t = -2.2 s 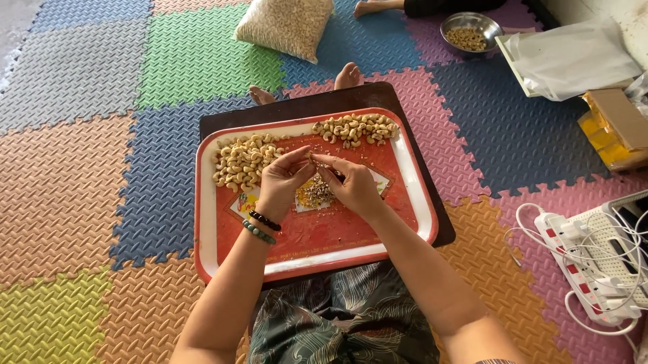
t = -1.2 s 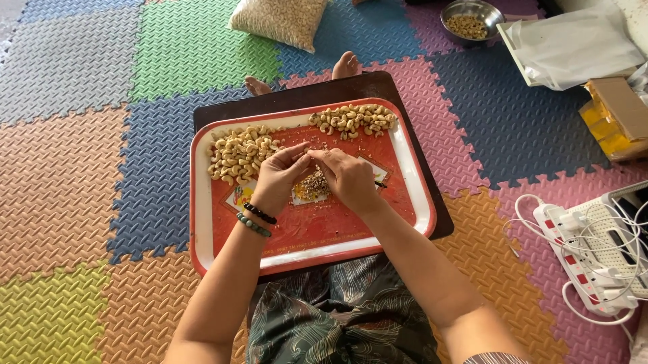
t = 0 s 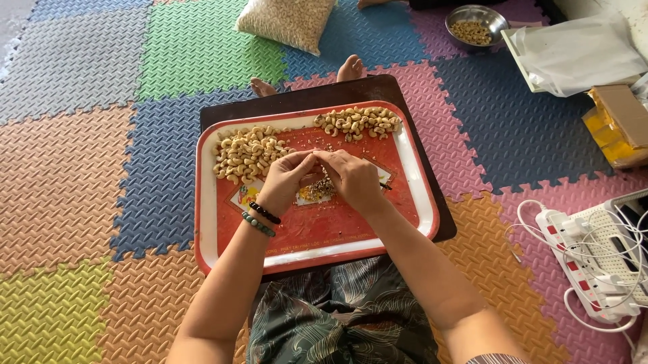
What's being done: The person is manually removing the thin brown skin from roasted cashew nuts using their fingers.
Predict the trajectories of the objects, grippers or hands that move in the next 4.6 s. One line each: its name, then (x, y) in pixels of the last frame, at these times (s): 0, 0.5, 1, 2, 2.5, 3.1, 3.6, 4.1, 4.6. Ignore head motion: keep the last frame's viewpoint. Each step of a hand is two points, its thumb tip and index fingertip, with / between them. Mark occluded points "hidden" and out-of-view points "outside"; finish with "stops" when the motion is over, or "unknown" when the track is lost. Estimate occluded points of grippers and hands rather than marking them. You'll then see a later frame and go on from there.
left hand: (310, 158)/(314, 151) (309, 159)/(303, 140) (311, 160)/(305, 144) (311, 158)/(309, 143) (301, 152)/(310, 144) (300, 152)/(308, 155) (306, 154)/(312, 155) stops

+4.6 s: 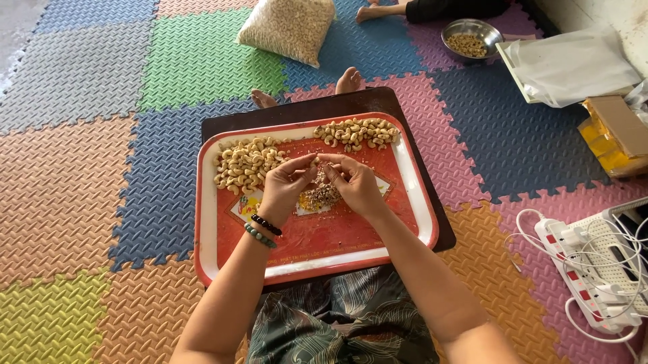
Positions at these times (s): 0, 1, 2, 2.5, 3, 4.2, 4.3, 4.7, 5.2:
left hand: (315, 171)/(312, 156) (314, 170)/(311, 155) (316, 169)/(313, 162) (311, 165)/(314, 168) (315, 169)/(314, 178) (310, 165)/(307, 158) (312, 165)/(309, 151) stops

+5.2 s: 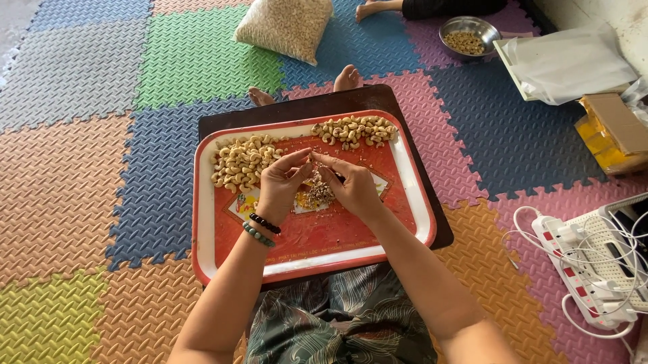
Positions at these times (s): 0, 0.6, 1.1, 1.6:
right hand: (319, 170)/(311, 155) (321, 168)/(313, 159) (326, 163)/(318, 150) (332, 163)/(324, 149)

